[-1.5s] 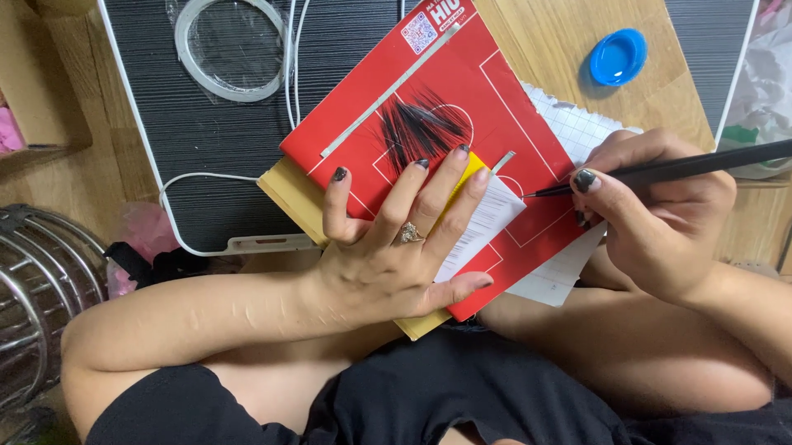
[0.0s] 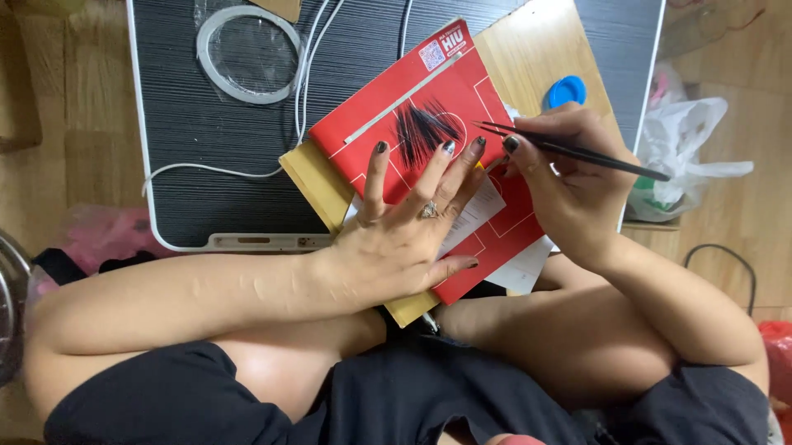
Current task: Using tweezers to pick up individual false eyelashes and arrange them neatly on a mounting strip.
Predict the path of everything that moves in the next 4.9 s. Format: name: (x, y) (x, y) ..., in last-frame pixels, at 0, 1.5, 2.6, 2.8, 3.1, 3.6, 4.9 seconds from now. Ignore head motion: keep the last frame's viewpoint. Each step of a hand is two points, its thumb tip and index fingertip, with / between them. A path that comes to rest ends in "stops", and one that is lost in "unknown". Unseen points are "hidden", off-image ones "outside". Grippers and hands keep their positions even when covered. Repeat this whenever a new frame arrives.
black tweezers: (572, 151) (578, 152) (588, 164) (578, 165) (577, 160) (612, 164) (580, 174)
left hand: (481, 264)/(481, 171) (443, 203)/(481, 94) (444, 209)/(466, 104) (449, 211)/(468, 105) (446, 208)/(466, 106) (450, 209)/(469, 93) (454, 201)/(449, 95)
right hand: (519, 136)/(525, 128) (522, 140)/(521, 129) (525, 152)/(530, 142) (526, 161)/(527, 145) (524, 161)/(527, 143) (546, 145)/(549, 139) (528, 152)/(530, 150)

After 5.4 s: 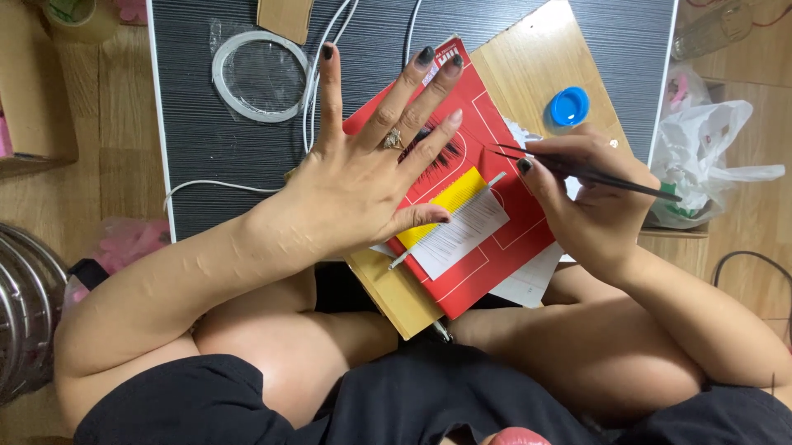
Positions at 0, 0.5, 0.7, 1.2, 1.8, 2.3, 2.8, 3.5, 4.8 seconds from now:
left hand: (455, 222)/(460, 115) (478, 222)/(427, 135) (483, 220)/(429, 134) (483, 220)/(435, 141) (479, 208)/(445, 106) (475, 218)/(425, 127) (483, 212)/(439, 129) (482, 229)/(453, 140) (481, 224)/(456, 132)

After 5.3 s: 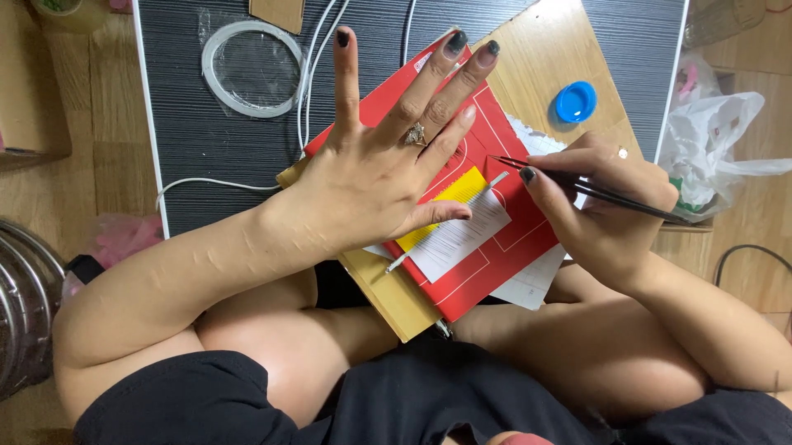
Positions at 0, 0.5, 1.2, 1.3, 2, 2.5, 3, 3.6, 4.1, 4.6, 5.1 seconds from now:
black tweezers: (590, 189) (586, 188) (585, 190) (585, 190) (583, 194) (583, 194) (585, 192) (566, 178) (555, 189) (558, 176) (558, 178)
single black false eyelash: (485, 167) (485, 167) (485, 167) (485, 167) (485, 167) (485, 167) hidden hidden hidden (467, 142) (468, 144)
left hand: (478, 220)/(470, 99) (476, 219)/(472, 92) (483, 214)/(457, 68) (483, 206)/(446, 69) (478, 204)/(447, 65) (478, 207)/(452, 69) (473, 207)/(453, 69) (469, 208)/(457, 72) (465, 211)/(450, 74) (466, 210)/(459, 73) (469, 211)/(474, 91)
right hand: (539, 163)/(536, 165) (534, 162)/(532, 163) (535, 162)/(531, 167) (536, 162)/(532, 167) (535, 164)/(531, 169) (537, 164)/(534, 167) (536, 163)/(536, 160) (517, 148)/(521, 150) (510, 151)/(512, 154) (516, 140)/(517, 149) (511, 146)/(516, 145)

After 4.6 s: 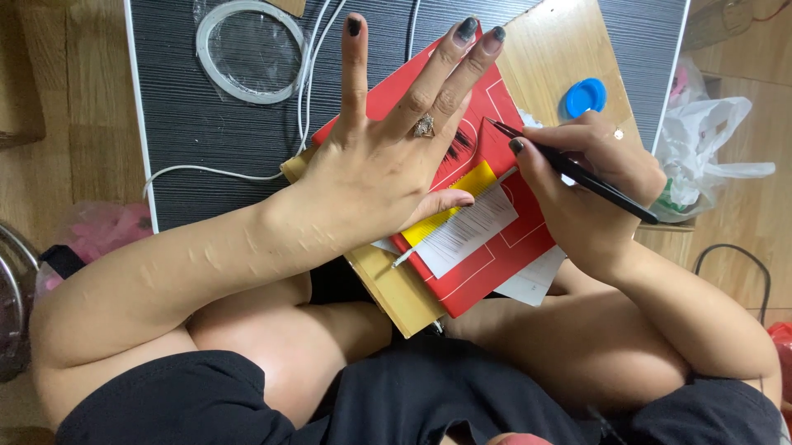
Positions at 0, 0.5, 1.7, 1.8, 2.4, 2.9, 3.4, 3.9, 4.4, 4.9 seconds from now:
black tweezers: (572, 171) (572, 172) (575, 185) (576, 184) (580, 190) (578, 193) (736, 199) (668, 172) (657, 172) (646, 184)
single black false eyelash: (479, 133) (481, 135) (485, 146) (485, 146) (491, 152) (490, 154) (532, 137) (578, 119) (629, 98) hidden
left hand: (475, 204)/(477, 62) (479, 205)/(490, 81) (483, 200)/(479, 57) (483, 200)/(477, 61) (481, 205)/(481, 86) (480, 204)/(483, 84) (469, 199)/(489, 91) (487, 209)/(502, 105) (489, 211)/(498, 107) (487, 213)/(489, 115)
right hand: (530, 133)/(531, 142) (525, 139)/(531, 138) (531, 155)/(532, 154) (529, 155)/(530, 154) (536, 161)/(536, 157) (537, 162)/(536, 161) (656, 141)/(661, 148) (644, 127)/(640, 131) (642, 130)/(642, 128) (631, 142)/(629, 137)

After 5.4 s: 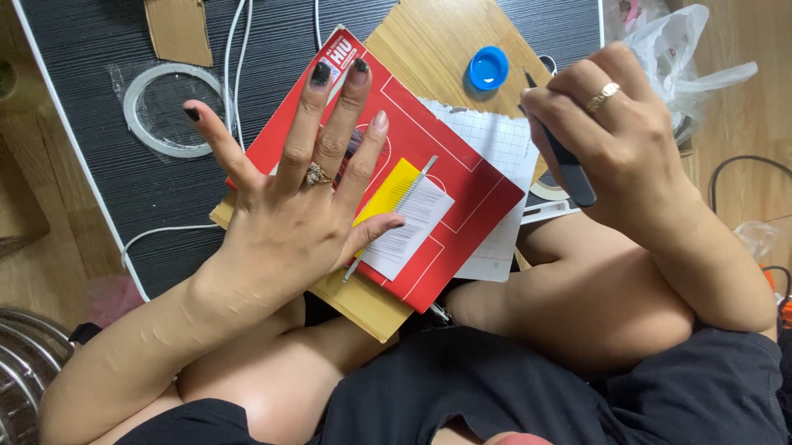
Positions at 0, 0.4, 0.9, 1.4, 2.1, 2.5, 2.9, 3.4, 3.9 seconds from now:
black tweezers: (557, 143) (646, 143) (608, 143) (656, 139) (557, 146) (559, 162) (550, 162) stops
single black false eyelash: hidden hidden (527, 76) (488, 132) (444, 197) stops
left hand: (408, 217)/(378, 126) (404, 245)/(370, 139) (408, 245)/(375, 144) (389, 217)/(348, 147) (407, 251)/(372, 185) (420, 252)/(384, 161) stops
right hand: (536, 97)/(527, 100) (596, 93)/(597, 92) (560, 103)/(561, 101) (581, 93)/(592, 95) (499, 158)/(509, 160) (502, 167)/(509, 165) stops

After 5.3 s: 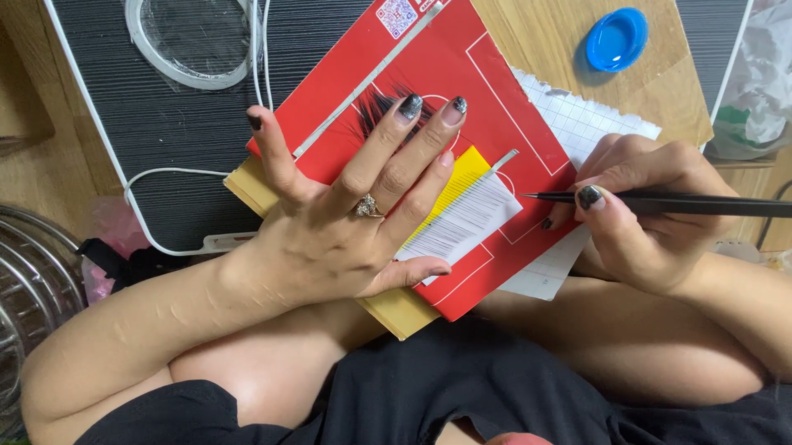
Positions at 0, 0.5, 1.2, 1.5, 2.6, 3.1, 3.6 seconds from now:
left hand: (461, 264)/(446, 150) (463, 264)/(447, 151) (468, 267)/(455, 155) (486, 313)/(504, 148) (477, 283)/(484, 137) (479, 276)/(501, 145) (485, 289)/(452, 177)

